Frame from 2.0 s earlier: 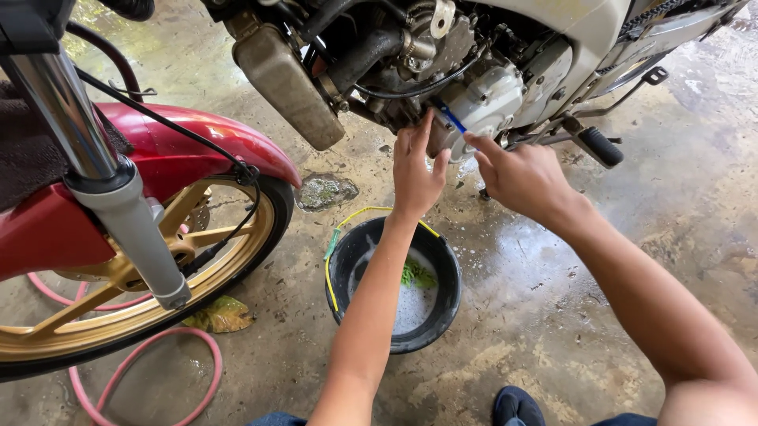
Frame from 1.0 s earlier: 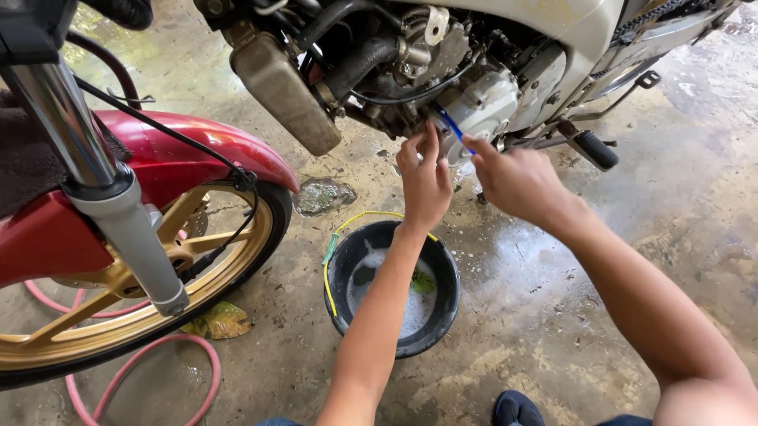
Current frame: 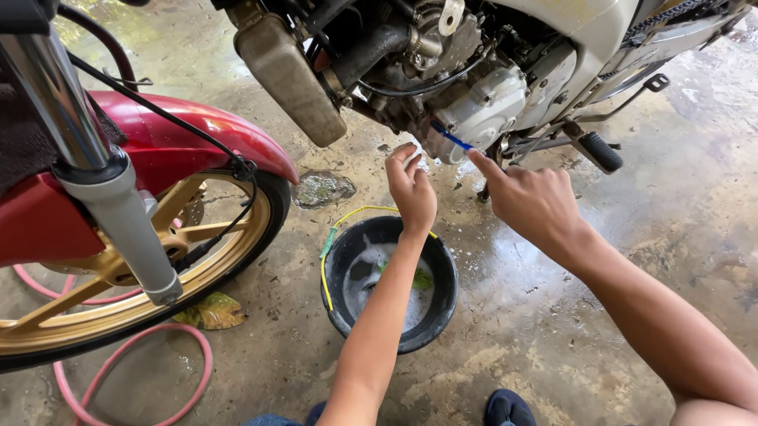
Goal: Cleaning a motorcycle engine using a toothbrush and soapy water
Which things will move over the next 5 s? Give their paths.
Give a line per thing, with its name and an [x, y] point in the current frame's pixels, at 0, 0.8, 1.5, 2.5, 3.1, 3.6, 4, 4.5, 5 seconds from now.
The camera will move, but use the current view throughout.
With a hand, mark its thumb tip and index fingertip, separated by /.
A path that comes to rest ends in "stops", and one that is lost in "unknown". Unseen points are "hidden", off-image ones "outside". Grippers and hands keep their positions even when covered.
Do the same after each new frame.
blue toothbrush: [461, 144] [456, 186] [411, 254] [399, 253] [423, 153] [422, 111] [433, 109] stops
left hand: [420, 171]/[414, 146] [430, 191]/[427, 169] [371, 232]/[374, 235] [368, 226]/[371, 226] [386, 148]/[385, 123] [402, 135]/[399, 111] [405, 142]/[390, 112] [422, 153]/[406, 116] [419, 149]/[407, 115]
right hand: [496, 177]/[480, 157] [478, 211]/[469, 209] [418, 273]/[427, 271] [406, 259]/[402, 254] [443, 175]/[434, 155] [453, 122]/[435, 102] [460, 116]/[451, 101] [464, 119]/[449, 97] [468, 118]/[451, 98]

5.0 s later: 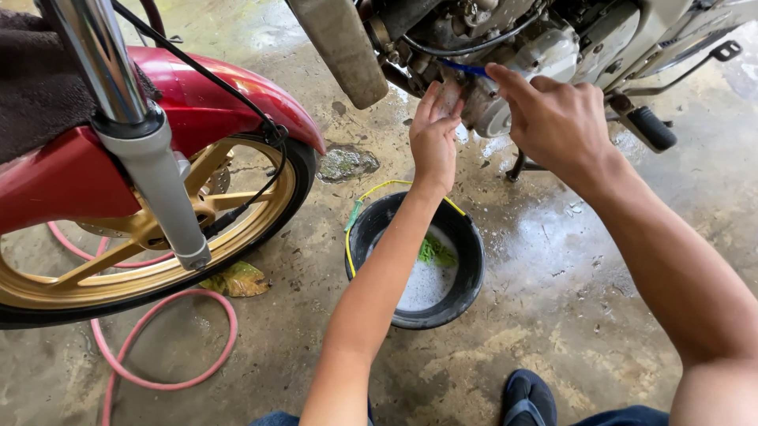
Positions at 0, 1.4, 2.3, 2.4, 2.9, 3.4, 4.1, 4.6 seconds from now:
blue toothbrush: [476, 71] [464, 78] [461, 98] [463, 105] [470, 102] [476, 97] [462, 101] [477, 81]
left hand: [455, 118]/[442, 83] [438, 112]/[436, 75] [446, 124]/[439, 95] [447, 124]/[441, 94] [440, 122]/[439, 99] [443, 127]/[445, 101] [446, 136]/[445, 97] [453, 140]/[447, 95]
right hand: [513, 83]/[496, 61] [498, 105]/[482, 70] [495, 130]/[473, 100] [494, 134]/[479, 106] [483, 111]/[483, 105] [513, 81]/[510, 91] [494, 88]/[488, 87] [486, 65]/[490, 68]

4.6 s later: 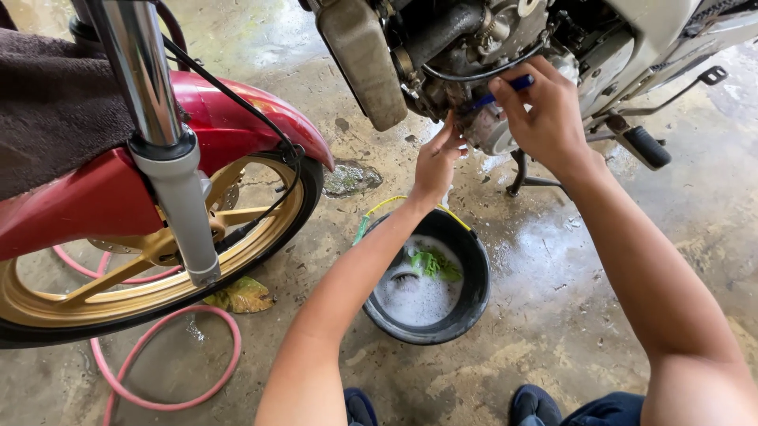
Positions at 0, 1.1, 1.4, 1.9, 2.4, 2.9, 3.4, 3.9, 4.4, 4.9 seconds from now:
blue toothbrush: [488, 99] [492, 106] [486, 106] [497, 99] [509, 88] [485, 108] [493, 108] [486, 101] [478, 94] [484, 99]
left hand: [461, 153]/[454, 110] [454, 148]/[452, 112] [460, 150]/[451, 110] [460, 152]/[456, 116] [460, 153]/[455, 122] [458, 150]/[451, 117] [459, 150]/[454, 111] [452, 137]/[446, 105] stops
right hand: [497, 85]/[501, 88] [478, 104]/[480, 97] [500, 92]/[497, 87] [520, 89]/[509, 88] [518, 64]/[518, 71] [496, 95]/[496, 92] [486, 107]/[484, 99] [495, 105]/[490, 102] [493, 112]/[488, 106] [501, 105]/[496, 104]

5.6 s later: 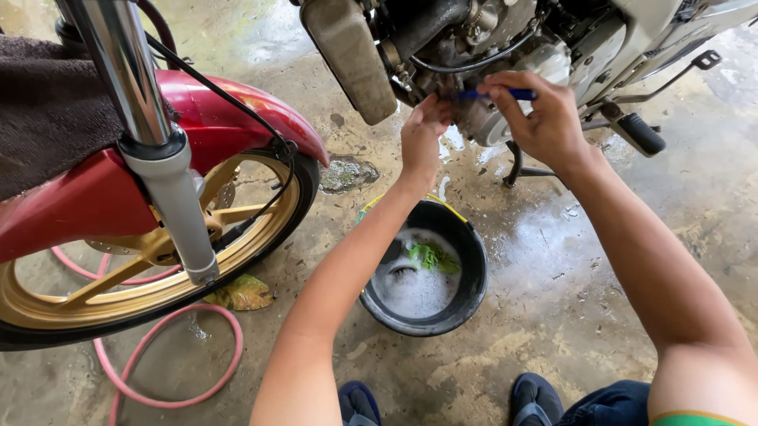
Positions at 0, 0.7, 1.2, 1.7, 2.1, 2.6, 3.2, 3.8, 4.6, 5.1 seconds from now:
blue toothbrush: [480, 95] [493, 96] [470, 88] [478, 91] [475, 94] [482, 93] [474, 127] [446, 94] [455, 95] [457, 95]
left hand: [444, 130]/[439, 93] [425, 93]/[420, 101] [422, 89]/[417, 97] [424, 88]/[416, 95] [426, 87]/[418, 97] [422, 92]/[414, 98] [419, 93]/[423, 108] [431, 98]/[424, 89] [412, 82]/[412, 77] [410, 82]/[413, 77]
right hand: [494, 92]/[492, 81] [486, 94]/[475, 92] [472, 75]/[469, 72] [484, 68]/[477, 73] [483, 73]/[480, 73] [488, 73]/[485, 76] [474, 123]/[476, 121] [477, 121]/[456, 94] [472, 103]/[497, 151] [489, 117]/[474, 99]

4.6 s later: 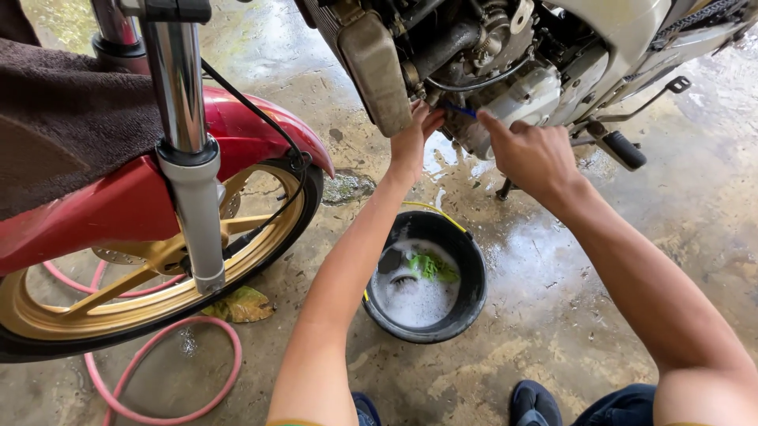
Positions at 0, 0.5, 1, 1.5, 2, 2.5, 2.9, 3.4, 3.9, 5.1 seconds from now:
blue toothbrush: [470, 114] [472, 114] [481, 112] [482, 104] [479, 104] [480, 105] [478, 116] [482, 113] [481, 121] [487, 103]
right hand: [485, 121]/[508, 163] [501, 134]/[487, 117] [506, 125]/[490, 111] [508, 115]/[501, 104] [506, 119]/[495, 110] [503, 121]/[494, 111] [505, 142]/[491, 122] [503, 122]/[508, 140] [497, 124]/[512, 148] [515, 111]/[506, 106]

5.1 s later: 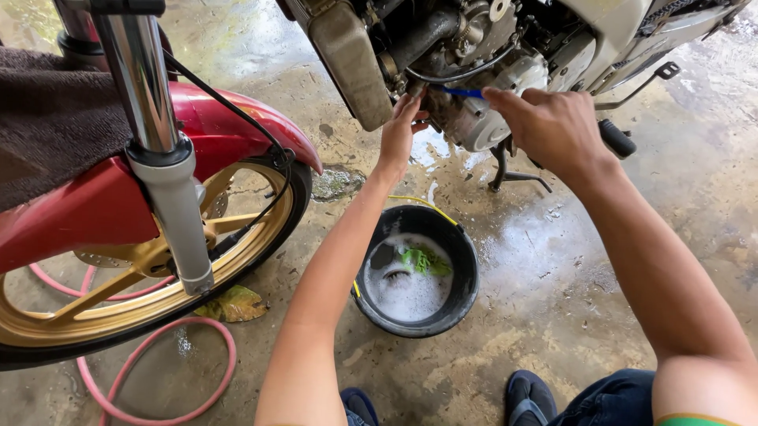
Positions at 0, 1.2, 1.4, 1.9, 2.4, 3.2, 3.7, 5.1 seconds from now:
blue toothbrush: [473, 93] [458, 127] [476, 111] [463, 121] [456, 120] [455, 137] [467, 162] [476, 159]
left hand: [419, 94]/[422, 86] [438, 112]/[429, 119] [430, 114]/[431, 119] [426, 117]/[436, 119] [431, 118]/[441, 121] [432, 122]/[428, 122] [437, 138]/[435, 133] [448, 173]/[441, 141]
right hand: [501, 101]/[492, 96] [470, 127]/[478, 126] [493, 111]/[499, 111] [481, 121]/[484, 120] [474, 126]/[470, 123] [474, 154]/[475, 146] [481, 178]/[474, 165] [484, 169]/[477, 169]

